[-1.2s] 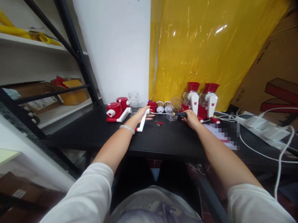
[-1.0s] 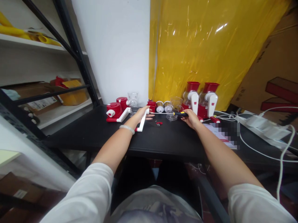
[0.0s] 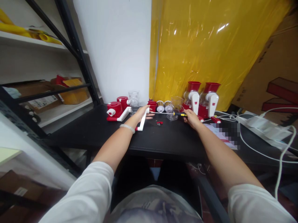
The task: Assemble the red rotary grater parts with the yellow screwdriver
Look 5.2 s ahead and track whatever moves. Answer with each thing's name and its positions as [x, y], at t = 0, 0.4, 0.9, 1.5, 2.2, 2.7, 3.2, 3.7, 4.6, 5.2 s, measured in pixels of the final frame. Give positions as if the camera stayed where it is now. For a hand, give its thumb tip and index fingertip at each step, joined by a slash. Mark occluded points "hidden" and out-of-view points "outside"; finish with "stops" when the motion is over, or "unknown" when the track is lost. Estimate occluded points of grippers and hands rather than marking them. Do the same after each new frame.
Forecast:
left hand: [150, 106]/[152, 109] [151, 105]/[152, 108] [151, 105]/[151, 109] [150, 105]/[151, 109] [150, 106]/[152, 109] [151, 106]/[153, 110] [151, 106]/[153, 111] [152, 106]/[153, 111] [153, 107]/[155, 111] [158, 114]/[158, 118]
right hand: [182, 109]/[184, 113] [185, 108]/[184, 114] [183, 109]/[185, 111] [182, 109]/[183, 112] [182, 109]/[184, 114] [184, 108]/[186, 113] [185, 108]/[186, 112] [190, 107]/[190, 110] stops

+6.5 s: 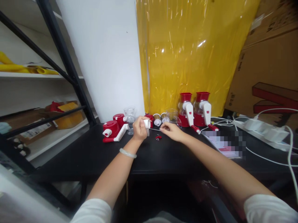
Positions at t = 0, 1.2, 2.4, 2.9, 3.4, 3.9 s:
yellow and black screwdriver: [161, 130] [175, 135] stops
white crank with red grip: [147, 126] [139, 126] [143, 144] stops
left hand: [144, 118]/[149, 121] [129, 111]/[137, 114] [153, 129]/[156, 126] [120, 135]/[121, 136] [123, 134]/[121, 134] [126, 133]/[120, 131]
right hand: [159, 129]/[162, 130] [164, 116]/[163, 124] [162, 115]/[163, 122] [156, 121]/[157, 126] stops

